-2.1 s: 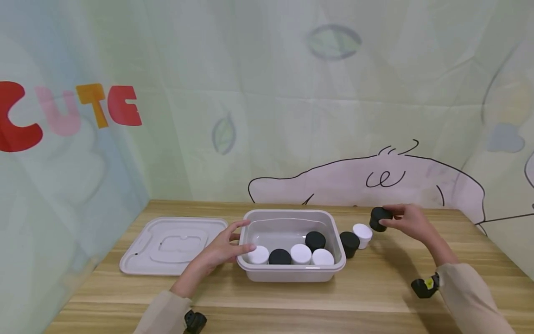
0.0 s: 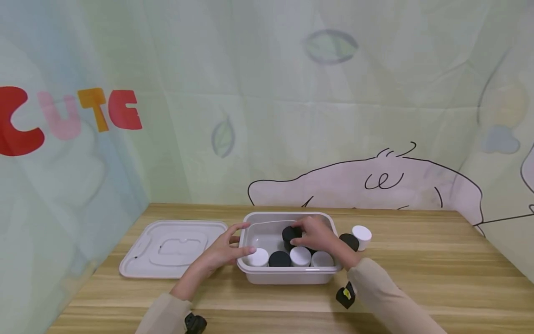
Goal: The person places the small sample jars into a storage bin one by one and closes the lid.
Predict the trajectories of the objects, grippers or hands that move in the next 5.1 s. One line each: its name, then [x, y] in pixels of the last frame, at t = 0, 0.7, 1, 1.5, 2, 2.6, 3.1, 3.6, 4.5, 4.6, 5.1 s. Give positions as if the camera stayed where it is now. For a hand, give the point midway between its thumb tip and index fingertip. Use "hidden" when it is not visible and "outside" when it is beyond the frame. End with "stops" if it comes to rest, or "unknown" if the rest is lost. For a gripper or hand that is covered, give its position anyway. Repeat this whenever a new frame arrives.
small white jar: [361, 237] [361, 237] [361, 237] [361, 237] [361, 237] [361, 236] [366, 232] [366, 217] [323, 214] [317, 214] [286, 224]
right hand: [281, 233] [281, 235] [288, 224] [333, 214] [350, 226] [348, 233] [354, 226] [355, 211] [313, 209] [306, 210] [275, 222]

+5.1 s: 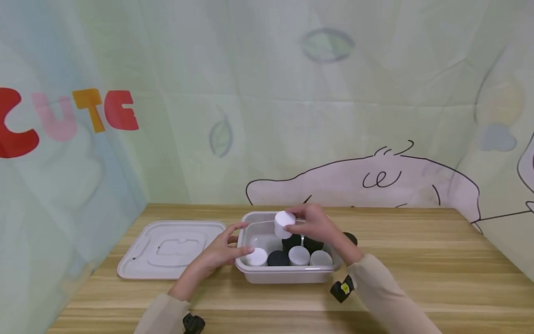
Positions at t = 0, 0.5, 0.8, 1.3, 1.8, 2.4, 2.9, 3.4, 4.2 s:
small white jar: [285, 224] [272, 234] [275, 237] stops
small black jar: [350, 240] [350, 240] [350, 240] [350, 240] [350, 240] [350, 240] [347, 243] [347, 244] [343, 218]
right hand: [273, 222] [261, 233] [264, 237] [267, 238] [294, 217] [329, 221] [332, 235] [333, 236] [331, 210]

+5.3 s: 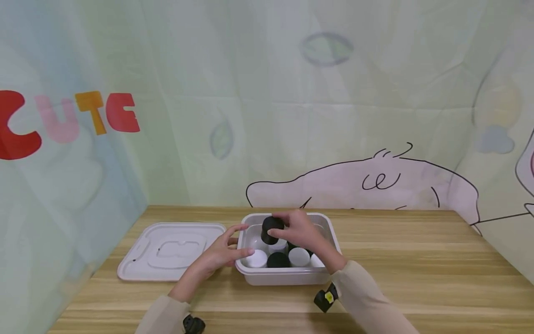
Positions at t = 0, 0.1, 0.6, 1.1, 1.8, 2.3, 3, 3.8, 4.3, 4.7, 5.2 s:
small black jar: [272, 230] [267, 231] [256, 237] [255, 241] [257, 242] [257, 242] [257, 242] [257, 242] [257, 242] hidden hidden
white plastic bin lid: [175, 250] [175, 250] [175, 250] [175, 250] [175, 250] [175, 250] [175, 250] [167, 253] [164, 247] [183, 233] [229, 225]
left hand: [242, 236] [242, 235] [242, 235] [241, 236] [235, 228] [191, 222] [139, 232] [117, 247] unknown
right hand: [260, 223] [256, 224] [244, 234] [243, 238] [238, 228] [204, 226] [191, 250] [185, 255] [197, 244] [223, 231] [265, 222]

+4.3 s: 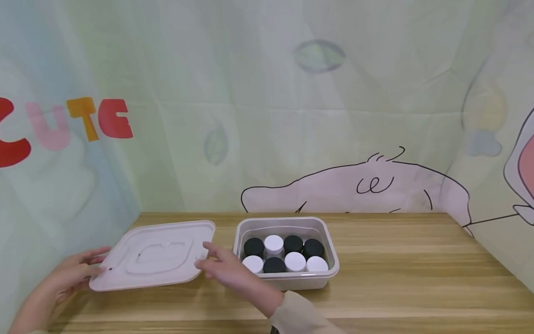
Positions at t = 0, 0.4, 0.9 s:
white plastic bin lid: [157, 254] [177, 240] [224, 231]
right hand: [191, 251] [218, 237] [260, 227]

